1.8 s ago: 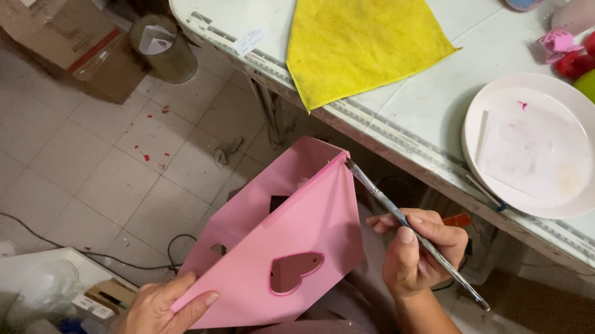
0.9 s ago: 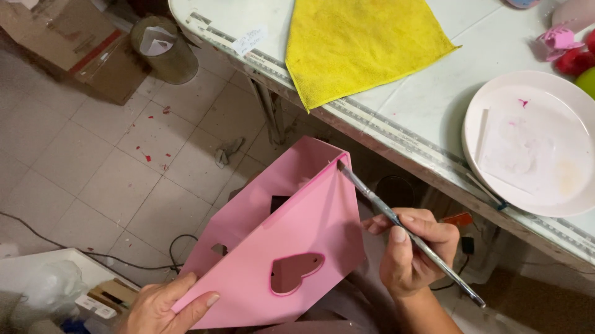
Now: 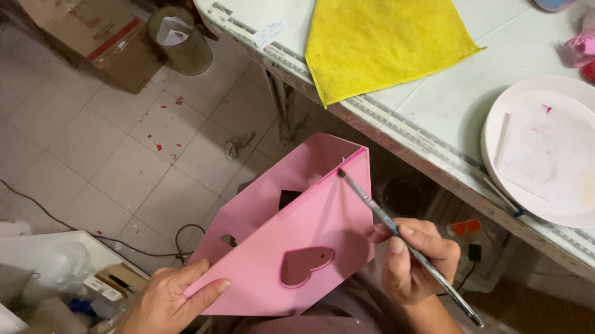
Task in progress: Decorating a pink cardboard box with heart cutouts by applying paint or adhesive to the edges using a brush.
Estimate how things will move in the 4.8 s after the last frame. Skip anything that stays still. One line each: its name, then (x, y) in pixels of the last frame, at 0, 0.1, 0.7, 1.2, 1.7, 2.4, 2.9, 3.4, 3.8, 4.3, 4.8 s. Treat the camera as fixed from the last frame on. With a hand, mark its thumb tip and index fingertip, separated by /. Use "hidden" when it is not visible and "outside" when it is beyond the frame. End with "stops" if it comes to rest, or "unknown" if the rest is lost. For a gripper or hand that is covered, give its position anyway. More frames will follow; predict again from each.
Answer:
pink box with heart cutouts: (288, 232) (287, 232) (288, 232) (288, 230) (287, 227) (287, 228) (285, 228) (286, 225) (303, 223) (266, 238) (257, 234)
flat paintbrush with silver-blue handle: (409, 247) (415, 244) (396, 254) (355, 272) (335, 284) (341, 280) (339, 278) (372, 262) (445, 274) (417, 264) (352, 246)
left hand: (223, 286)/(195, 293) (224, 285)/(197, 292) (224, 286)/(194, 294) (223, 283)/(190, 291) (223, 283)/(186, 292) (222, 283)/(185, 294) (221, 283)/(186, 293) (229, 278)/(201, 288) (251, 277)/(231, 286) (217, 307)/(228, 293) (230, 326)/(205, 314)
right hand: (396, 239)/(410, 234) (403, 237)/(418, 233) (383, 250)/(390, 237) (348, 275)/(358, 262) (329, 290)/(336, 280) (334, 285)/(344, 275) (331, 285)/(340, 275) (367, 274)/(376, 260) (441, 271)/(452, 263) (408, 260)/(410, 252) (342, 243)/(345, 235)

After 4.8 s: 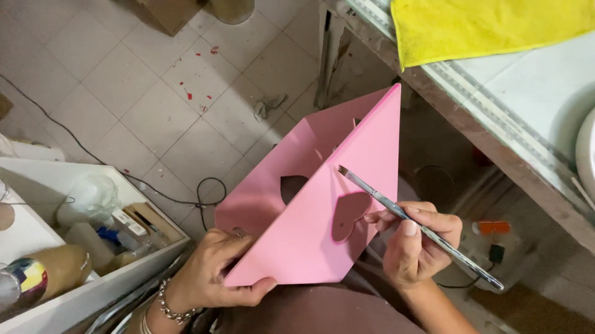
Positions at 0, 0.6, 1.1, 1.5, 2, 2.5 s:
flat paintbrush with silver-blue handle: (420, 227) (410, 216) (413, 215) (404, 229) (407, 238) (442, 256)
left hand: (276, 283)/(252, 267) (268, 281)/(260, 254) (270, 279)/(260, 258) (269, 279)/(252, 261) (268, 283)/(251, 263) (269, 283)/(265, 260)
right hand: (410, 222)/(414, 214) (399, 213)/(402, 206) (401, 209)/(405, 204) (392, 224)/(395, 214) (397, 234)/(397, 221) (434, 252)/(437, 241)

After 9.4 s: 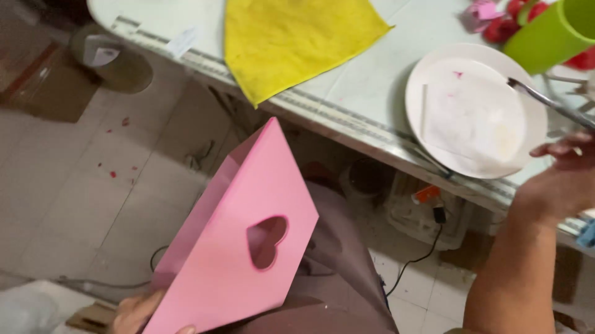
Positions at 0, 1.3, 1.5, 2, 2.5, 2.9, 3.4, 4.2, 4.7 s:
pink box with heart cutouts: (240, 237) (202, 257) (202, 256) (200, 256) (198, 254) (196, 256) (193, 256) stops
flat paintbrush with silver-blue handle: (565, 109) (289, 264) (286, 267) (276, 296) (265, 311) (263, 311) (265, 307) outside outside
left hand: (194, 324)/(183, 300) outside outside outside outside/(166, 328) outside/(168, 328) outside outside/(166, 332) outside/(170, 321)
right hand: outside/(592, 134) (288, 272)/(296, 259) (285, 272)/(290, 261) (278, 300)/(268, 287) (268, 321)/(263, 306) (267, 323)/(257, 305) (268, 319)/(262, 299) outside outside

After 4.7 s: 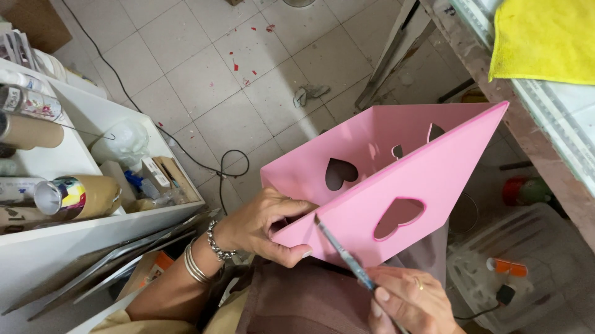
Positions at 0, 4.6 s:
pink box with heart cutouts: (374, 182) (441, 208)
flat paintbrush with silver-blue handle: (374, 288) outside
left hand: (307, 250)/(321, 222) (387, 261)/(374, 240)
right hand: (380, 301)/(379, 286) outside

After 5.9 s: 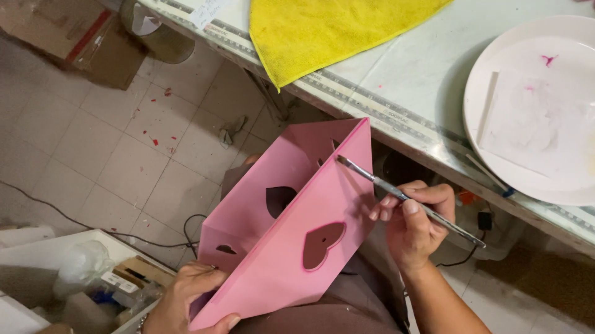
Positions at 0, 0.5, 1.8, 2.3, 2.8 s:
pink box with heart cutouts: (290, 223) (288, 217) (279, 217) stops
flat paintbrush with silver-blue handle: (411, 201) (375, 247) (325, 296) (306, 314) (299, 324)
left hand: (243, 314)/(232, 297) (239, 317)/(213, 302) (230, 315)/(212, 301) (229, 315)/(220, 297) (232, 313)/(214, 296)
right hand: (408, 204)/(410, 201) (371, 247)/(374, 241) (324, 302)/(326, 292) (310, 326)/(307, 310) outside/(304, 322)

